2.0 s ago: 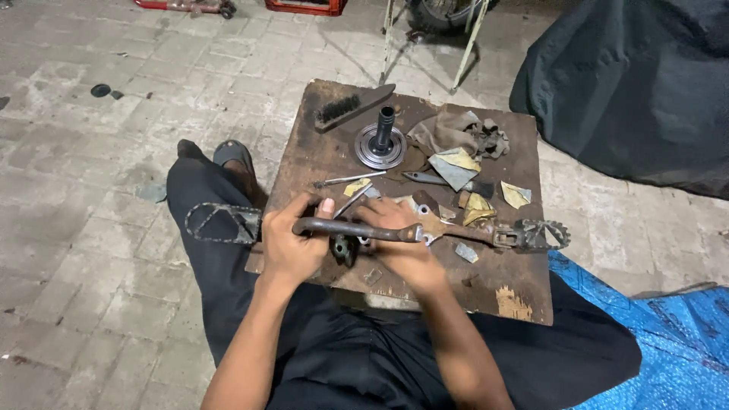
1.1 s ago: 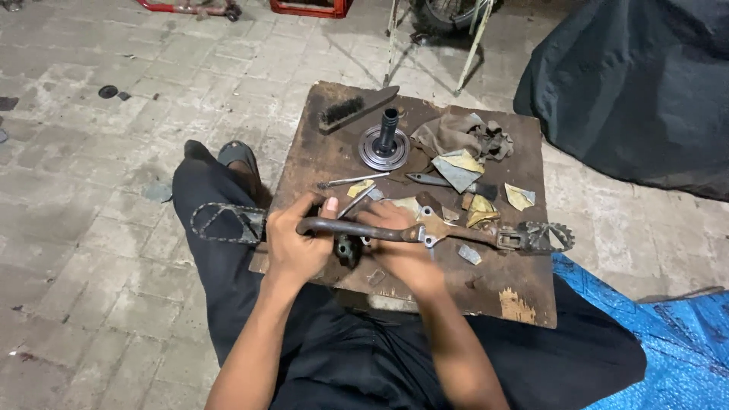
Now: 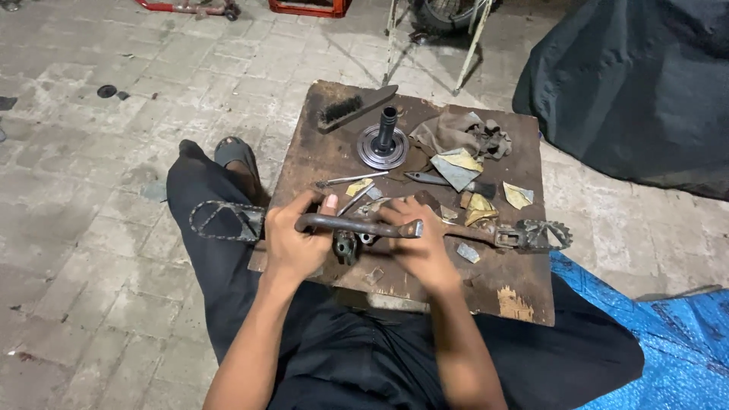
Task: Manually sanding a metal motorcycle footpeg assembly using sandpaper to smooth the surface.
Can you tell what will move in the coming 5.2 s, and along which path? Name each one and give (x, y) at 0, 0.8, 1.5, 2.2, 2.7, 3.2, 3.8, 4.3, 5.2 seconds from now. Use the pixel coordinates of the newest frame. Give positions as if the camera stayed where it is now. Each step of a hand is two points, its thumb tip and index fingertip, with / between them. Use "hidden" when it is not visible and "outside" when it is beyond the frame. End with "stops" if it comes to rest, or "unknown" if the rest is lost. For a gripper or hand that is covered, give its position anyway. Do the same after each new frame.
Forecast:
right hand: (393, 231)/(375, 225) (384, 232)/(372, 226) (364, 237)/(359, 231) (382, 231)/(372, 226) (372, 229)/(363, 226) (372, 231)/(359, 227) (366, 239)/(355, 230) (372, 238)/(364, 237) (375, 230)/(370, 239)

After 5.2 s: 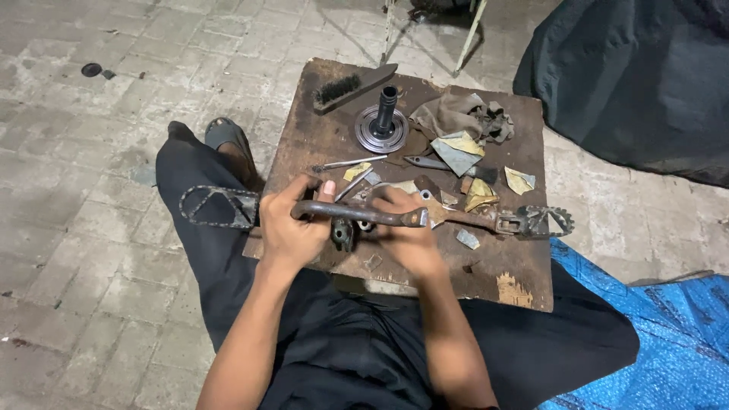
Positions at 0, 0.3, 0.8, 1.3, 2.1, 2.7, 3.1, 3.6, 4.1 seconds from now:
right hand: (374, 215)/(369, 225) (361, 214)/(357, 223) (364, 217)/(360, 226) (368, 218)/(360, 221) (366, 216)/(358, 221) (375, 215)/(361, 216) (367, 215)/(355, 217) (374, 219)/(362, 217) (372, 214)/(366, 215)

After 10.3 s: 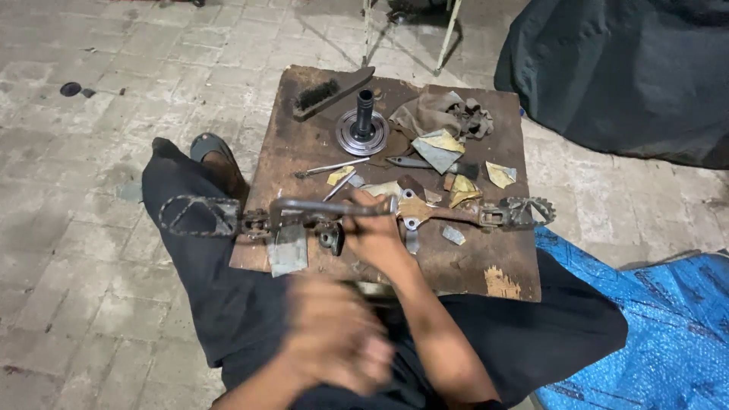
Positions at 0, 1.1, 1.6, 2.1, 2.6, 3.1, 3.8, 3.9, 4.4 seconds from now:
left hand: (377, 340)/(358, 344) (482, 383)/(497, 391) (480, 383)/(491, 390) (481, 382)/(489, 387) (481, 388)/(487, 389) (478, 392)/(492, 391) stops

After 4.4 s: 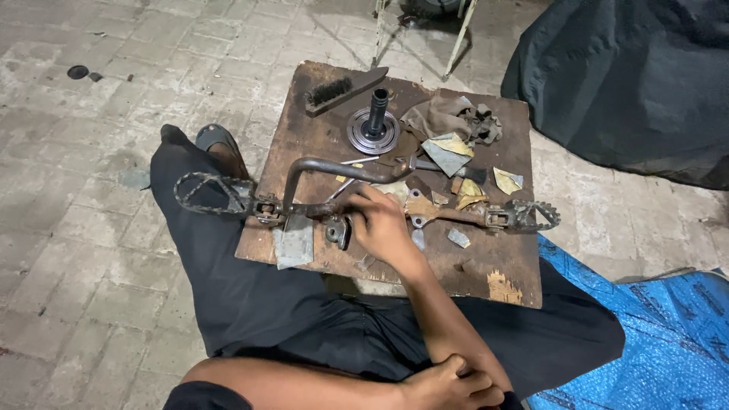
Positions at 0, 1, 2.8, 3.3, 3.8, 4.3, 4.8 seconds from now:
left hand: (470, 388)/(482, 388) (466, 373)/(480, 380) unknown
right hand: (357, 215)/(345, 208) (357, 213)/(343, 206) (361, 219)/(351, 211) (361, 216)/(352, 212) (358, 217)/(347, 210) (360, 220)/(354, 218) (360, 219)/(355, 220)

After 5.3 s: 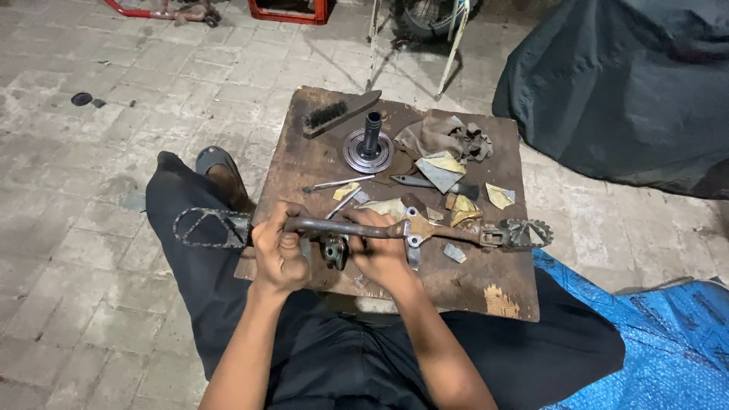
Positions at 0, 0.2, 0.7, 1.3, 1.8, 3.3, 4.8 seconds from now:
left hand: (281, 239)/(313, 223) (279, 237)/(312, 223) (286, 245)/(313, 225) (281, 240)/(311, 219) (283, 242)/(309, 223) (278, 237)/(308, 228) (271, 219)/(294, 223)
right hand: (352, 231)/(343, 222) (351, 234)/(343, 228) (350, 238)/(345, 235) (345, 235)/(342, 235) (347, 235)/(347, 237) stops

